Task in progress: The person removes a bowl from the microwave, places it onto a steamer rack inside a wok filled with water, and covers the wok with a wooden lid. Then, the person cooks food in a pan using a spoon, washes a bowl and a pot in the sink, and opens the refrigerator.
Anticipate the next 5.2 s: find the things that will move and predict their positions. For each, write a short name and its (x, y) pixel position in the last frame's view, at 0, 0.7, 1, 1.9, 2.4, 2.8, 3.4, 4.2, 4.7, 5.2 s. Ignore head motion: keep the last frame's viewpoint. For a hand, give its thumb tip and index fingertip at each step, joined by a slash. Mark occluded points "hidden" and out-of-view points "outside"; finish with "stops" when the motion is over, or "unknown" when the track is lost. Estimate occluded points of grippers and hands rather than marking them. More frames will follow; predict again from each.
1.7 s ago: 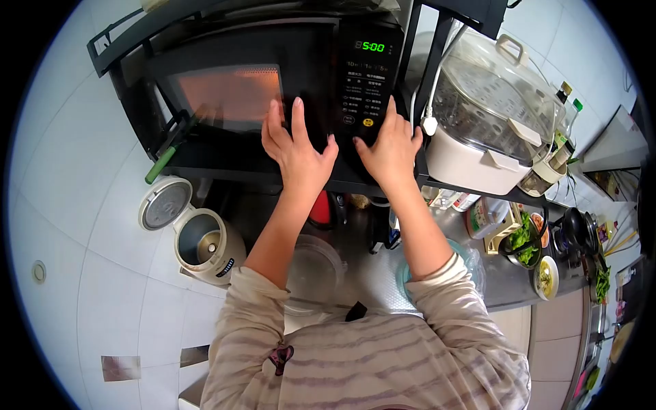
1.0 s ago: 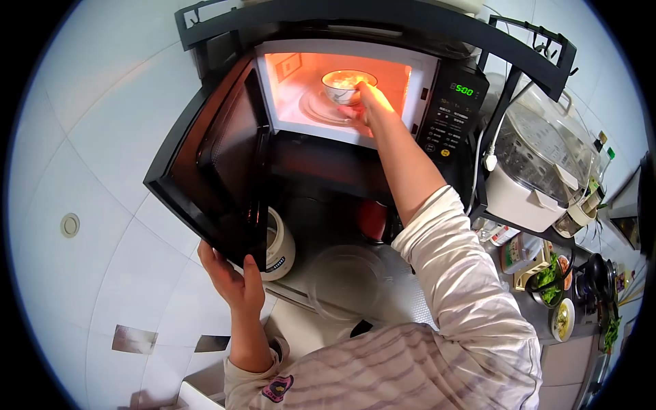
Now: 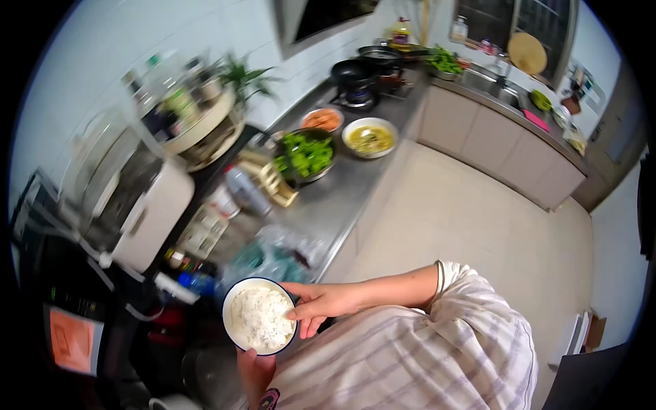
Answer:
blue-rimmed bowl of rice: (259, 316) (460, 136) (455, 94) (413, 70) (402, 63) (411, 49) (494, 67) (521, 85) (525, 87) (527, 95)
perforated metal steamer plate: (380, 52) (380, 52) (380, 52) (384, 55) (382, 50) (430, 27) (527, 101) (538, 121) stops
green colander with tomatoes: (540, 100) (540, 100) (540, 100) (540, 100) (540, 100) (540, 100) (540, 100) (540, 100) (541, 100) (553, 122)
left hand: (251, 350)/(248, 316) (449, 136)/(451, 134) (447, 92)/(449, 94) (417, 66)/(409, 73) (406, 58)/(399, 66) (413, 47)/(406, 51) (490, 62)/(489, 67) (518, 80)/(517, 85) (525, 84)/(521, 88) (525, 94)/(522, 93)
right hand: (290, 316)/(272, 293) (480, 138)/(473, 136) (483, 93)/(477, 96) (393, 59)/(385, 55) (384, 52)/(383, 49) (433, 30)/(435, 28) (522, 98)/(528, 102) (541, 110)/(543, 116) (547, 104)/(547, 107) (560, 127)/(559, 129)

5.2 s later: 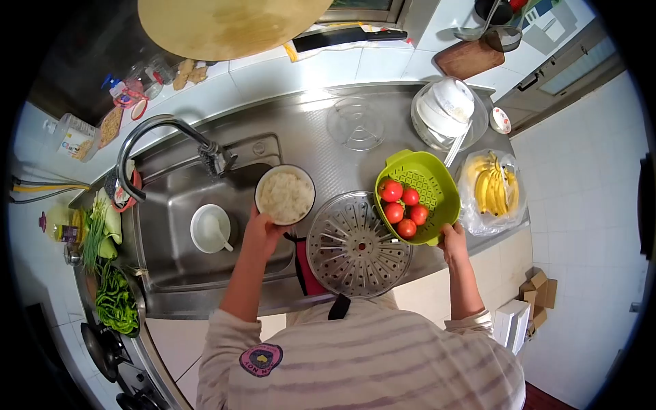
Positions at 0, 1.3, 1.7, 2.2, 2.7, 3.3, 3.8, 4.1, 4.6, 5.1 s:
blue-rimmed bowl of rice: (285, 195) (313, 168) stops
round wire steamer rack: (356, 123) (216, 277) (149, 401) (98, 363) (103, 343) (98, 366) (97, 376) (103, 390) (136, 318) (169, 255)
dark wok with black handle: (99, 351) (99, 351) (99, 351) (99, 351) (99, 351) (95, 368) (95, 378) (102, 376) (138, 310) (171, 250)
left hand: (273, 220)/(268, 192) (224, 337)/(218, 316) outside/(150, 401) (102, 378)/(100, 376) (100, 354)/(102, 350) (101, 359)/(103, 357) (128, 399)/(129, 395) outside (162, 381)/(168, 368) (188, 337)/(192, 327)
right hand: (442, 222)/(441, 217) (244, 243)/(241, 240) (145, 390)/(143, 387) (150, 385)/(152, 382) (167, 383)/(169, 379) (170, 384)/(169, 381) (179, 377)/(178, 374) (179, 370)/(178, 367) (196, 265)/(205, 264) (234, 172)/(227, 158)

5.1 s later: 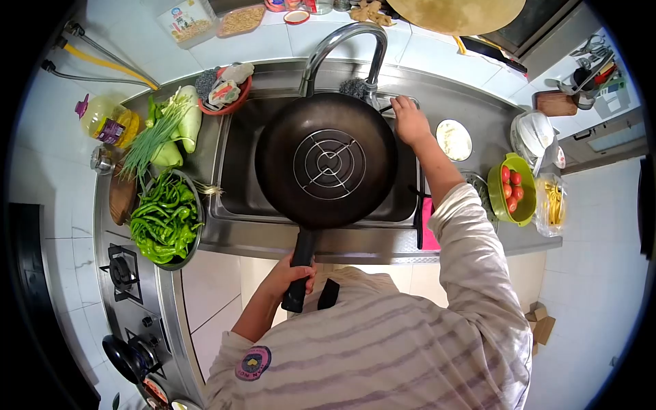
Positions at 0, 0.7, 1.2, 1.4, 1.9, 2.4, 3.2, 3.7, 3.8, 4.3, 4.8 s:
blue-rimmed bowl of rice: (453, 140) (453, 140) (453, 140) (453, 140) (453, 140) (453, 140) (452, 140) (451, 142) (447, 140) (283, 208) (197, 276)
round wire steamer rack: (329, 164) (332, 153) (322, 153) (323, 152) (319, 153) (321, 158) (325, 165) (318, 181) (313, 185) (267, 237) (171, 324)
dark wok with black handle: (326, 161) (328, 152) (319, 151) (320, 151) (316, 152) (318, 155) (321, 161) (314, 178) (311, 182) (268, 225) (173, 312)
left hand: (311, 272)/(312, 261) (321, 253)/(319, 244) (316, 252)/(312, 242) stops
right hand: (399, 115)/(394, 101) (393, 115)/(389, 112) (391, 115)/(387, 113) (391, 115)/(387, 113) (391, 115)/(386, 112) (391, 115)/(387, 112) (468, 134)/(480, 129) (463, 153)/(460, 149) (460, 153)/(456, 148) (299, 202)/(292, 192) (192, 283)/(191, 262)

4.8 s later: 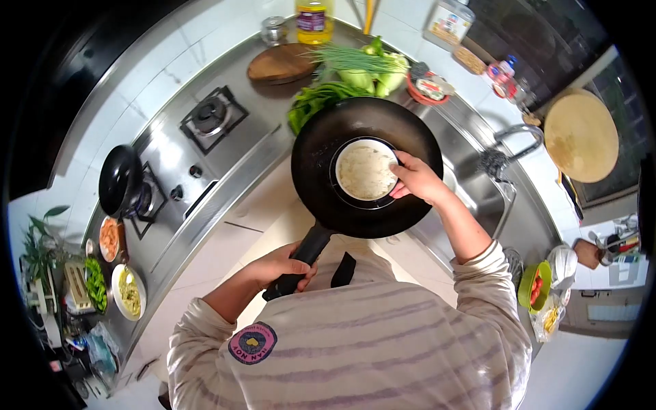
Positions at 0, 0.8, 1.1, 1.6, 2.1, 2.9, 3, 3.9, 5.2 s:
blue-rimmed bowl of rice: (366, 170) (201, 127) (185, 108) (183, 99) stops
round wire steamer rack: (364, 174) (218, 135) (197, 119) (193, 110) stops
dark wok with black handle: (366, 168) (186, 120) (178, 96) (175, 88) (171, 89) (161, 105) (160, 105) (159, 115) (163, 102)
round wooden lid: (283, 64) (273, 61) (289, 69) (295, 73) (248, 21) (191, 100) (191, 100) (185, 91) (276, 75)
left hand: (309, 269)/(313, 260) (172, 211)/(189, 212) (172, 162)/(186, 165) (176, 138)/(183, 143) (173, 137)/(180, 142) (170, 138)/(177, 142) (169, 137)/(176, 142) (173, 138)/(181, 141) (177, 135)/(182, 139)
right hand: (390, 168)/(387, 156) (266, 54)/(262, 61) (284, 60)/(296, 63) (300, 64)/(306, 70) (242, 32)/(242, 22) (199, 113)/(185, 111) (191, 108)/(179, 103) (173, 87)/(168, 84) (270, 71)/(266, 69)

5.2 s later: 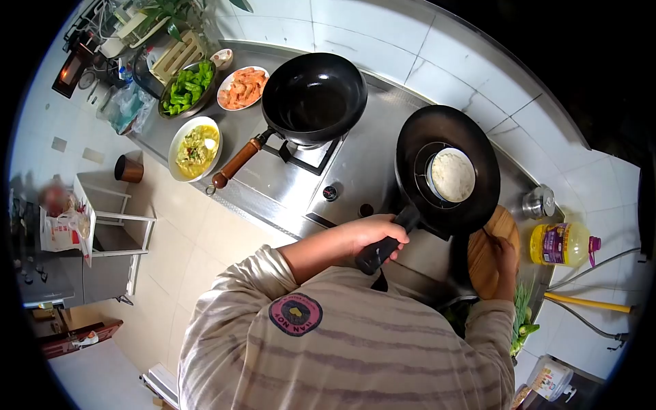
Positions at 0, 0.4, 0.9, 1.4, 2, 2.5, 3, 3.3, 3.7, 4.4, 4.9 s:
blue-rimmed bowl of rice: (451, 175) (451, 175) (451, 175) (454, 176) (486, 186) (495, 194) (453, 179) stops
round wire steamer rack: (439, 175) (439, 175) (439, 175) (439, 175) (443, 176) (457, 133) (414, 140) (363, 183) (316, 219) (282, 222) (292, 219)
round wooden lid: (493, 252) (492, 251) (500, 251) (500, 251) (500, 251) (500, 251) (500, 251) (500, 251) (500, 251) (502, 249) (501, 189)
left hand: (407, 239)/(404, 235) (412, 242)/(407, 236) (411, 243)/(406, 238) (413, 226)/(407, 236) (428, 178)/(428, 175) (438, 143)/(433, 137) (389, 162)/(384, 155) (332, 211)/(329, 204) (292, 249)/(289, 243) (271, 243)/(267, 242) (279, 240)/(275, 239)
right hand: (498, 246)/(499, 238) (493, 248)/(495, 239) (516, 205)/(517, 199) (473, 182)/(467, 186) (502, 199)/(494, 198) (508, 207)/(501, 206) (474, 189)/(467, 193) (470, 187)/(465, 192) (515, 201)/(517, 193) (508, 250)/(509, 242) (515, 192)/(518, 178)

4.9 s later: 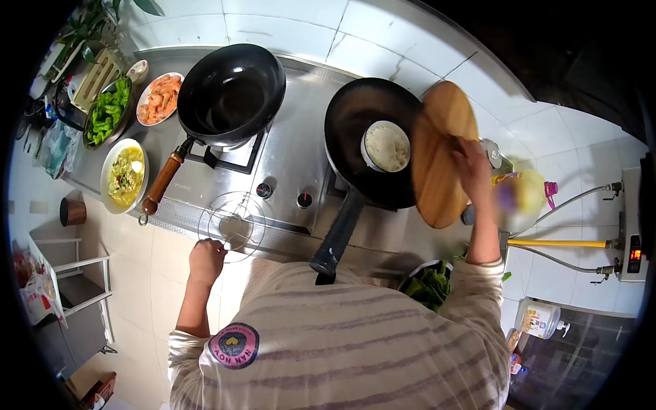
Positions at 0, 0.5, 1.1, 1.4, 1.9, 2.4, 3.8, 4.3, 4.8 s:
round wire steamer rack: (232, 227) (233, 229) (237, 226) (244, 231) (221, 237) (215, 239) (229, 236) (253, 240) (378, 272)
round wooden lid: (444, 154) (382, 138) stops
left hand: (224, 252)/(221, 251) (226, 254)/(223, 254) (227, 251)/(224, 250) (231, 255)/(228, 253) (217, 263)/(213, 262) (208, 265)/(205, 264) (213, 257)/(210, 255) (231, 258)/(228, 253) (342, 285)/(348, 275)
right hand: (460, 154)/(460, 139) (391, 134)/(384, 122) (390, 134)/(383, 124) (403, 144)/(402, 132) (311, 212)/(328, 218) (296, 205)/(315, 205) (308, 205)/(308, 192) (316, 227)/(317, 208) (393, 297)/(384, 288)

